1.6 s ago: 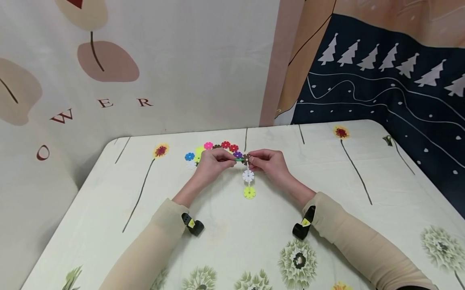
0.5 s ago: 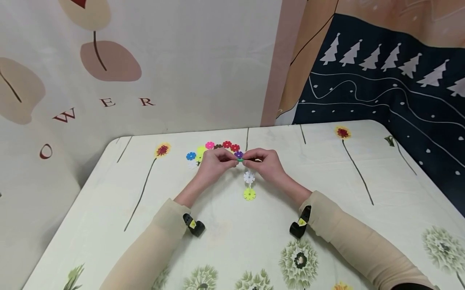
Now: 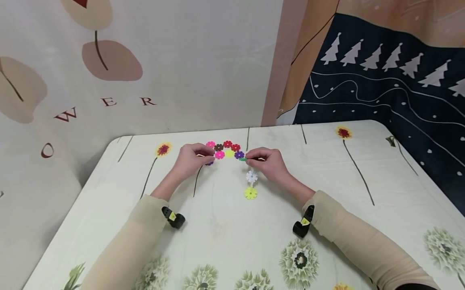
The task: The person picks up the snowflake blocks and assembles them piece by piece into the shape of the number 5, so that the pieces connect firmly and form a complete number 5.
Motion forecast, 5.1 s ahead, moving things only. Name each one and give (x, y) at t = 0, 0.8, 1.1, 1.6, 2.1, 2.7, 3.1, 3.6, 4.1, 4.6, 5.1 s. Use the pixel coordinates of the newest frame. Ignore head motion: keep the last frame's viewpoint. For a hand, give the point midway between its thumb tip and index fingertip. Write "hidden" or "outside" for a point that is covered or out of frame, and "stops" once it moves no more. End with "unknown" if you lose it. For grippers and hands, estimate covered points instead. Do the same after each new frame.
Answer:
white snowflake block: hidden (194, 164) (193, 166) (202, 170) (219, 164) (231, 161) (232, 161) (234, 162) stops
left hand: (208, 155) (187, 163) (188, 167) (197, 169) (215, 161) (224, 158) stops
right hand: (239, 159) (239, 159) (240, 158) (240, 158) (238, 159) (236, 159) (236, 160) (236, 162) (236, 161) (232, 161) (229, 164)

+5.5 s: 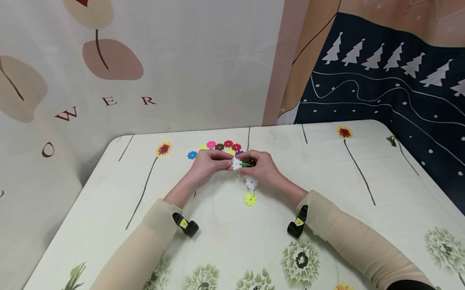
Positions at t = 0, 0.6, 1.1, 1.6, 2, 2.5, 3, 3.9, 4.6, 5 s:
purple snowflake block: (210, 161) (210, 161) (210, 160) (209, 162) (209, 165) (210, 165) (222, 163) (230, 163) stops
left hand: (226, 159) (197, 154) (203, 159) (204, 161) (204, 166) (205, 165) (216, 162) (223, 164) stops

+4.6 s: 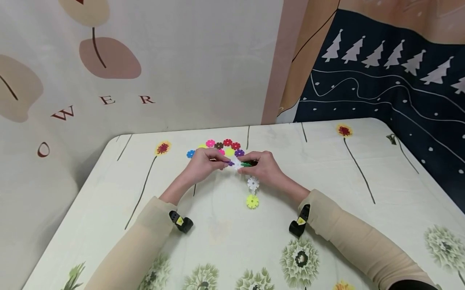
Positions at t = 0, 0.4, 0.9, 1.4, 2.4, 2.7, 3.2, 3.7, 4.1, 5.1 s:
blue snowflake block: (191, 154) (191, 154) (191, 154) (191, 154) (191, 154) (191, 154) (190, 154) (191, 159) (207, 162) (224, 165)
left hand: (223, 164) (223, 163) (222, 161) (223, 160) (193, 148) (184, 150) (185, 155) (187, 157) (202, 160) (220, 162)

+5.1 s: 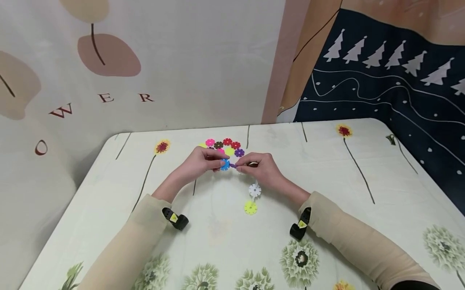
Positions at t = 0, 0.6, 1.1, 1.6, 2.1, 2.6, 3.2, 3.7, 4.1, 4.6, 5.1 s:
white snowflake block: hidden hidden hidden hidden hidden hidden (247, 175) (253, 177) (257, 179) stops
purple snowflake block: (233, 165) (233, 167) (233, 167) (231, 167) (232, 165) (233, 164) (243, 168) (248, 170) (254, 171) stops
blue snowflake block: (225, 164) (225, 166) (225, 167) (226, 167) (226, 165) (226, 161) (237, 162) (243, 163) (249, 164) stops
left hand: (220, 162) (221, 164) (221, 163) (222, 163) (221, 162) (217, 160) (227, 159) (214, 154) (197, 149) (195, 154) (197, 161)
right hand: (229, 167) (229, 169) (228, 169) (229, 168) (228, 167) (229, 166) (232, 158) (238, 160) (244, 161) stops

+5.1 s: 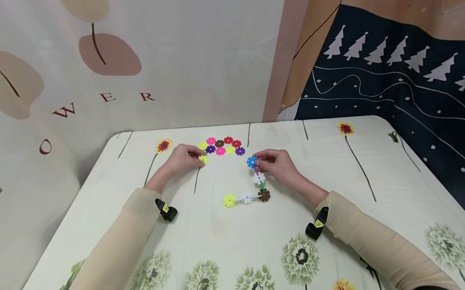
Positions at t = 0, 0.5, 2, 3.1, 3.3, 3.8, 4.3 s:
yellow snowflake block: (203, 159) (218, 161) (244, 161) stops
left hand: (198, 159) (209, 161) (236, 163) stops

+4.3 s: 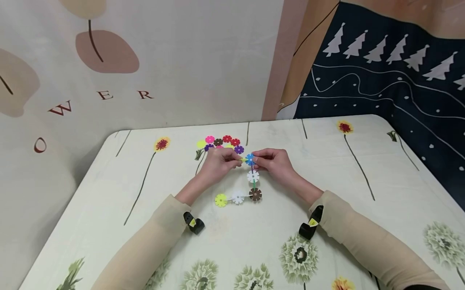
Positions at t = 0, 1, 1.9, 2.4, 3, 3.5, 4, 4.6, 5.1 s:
yellow snowflake block: (201, 144) (201, 144) (201, 144) (201, 144) (202, 143) (196, 149) (197, 157) (220, 162) (232, 161)
left hand: (235, 161) (230, 164) (226, 160) (196, 146) (196, 142) (192, 150) (193, 159) (213, 160) (225, 159)
right hand: (247, 157) (242, 157) stops

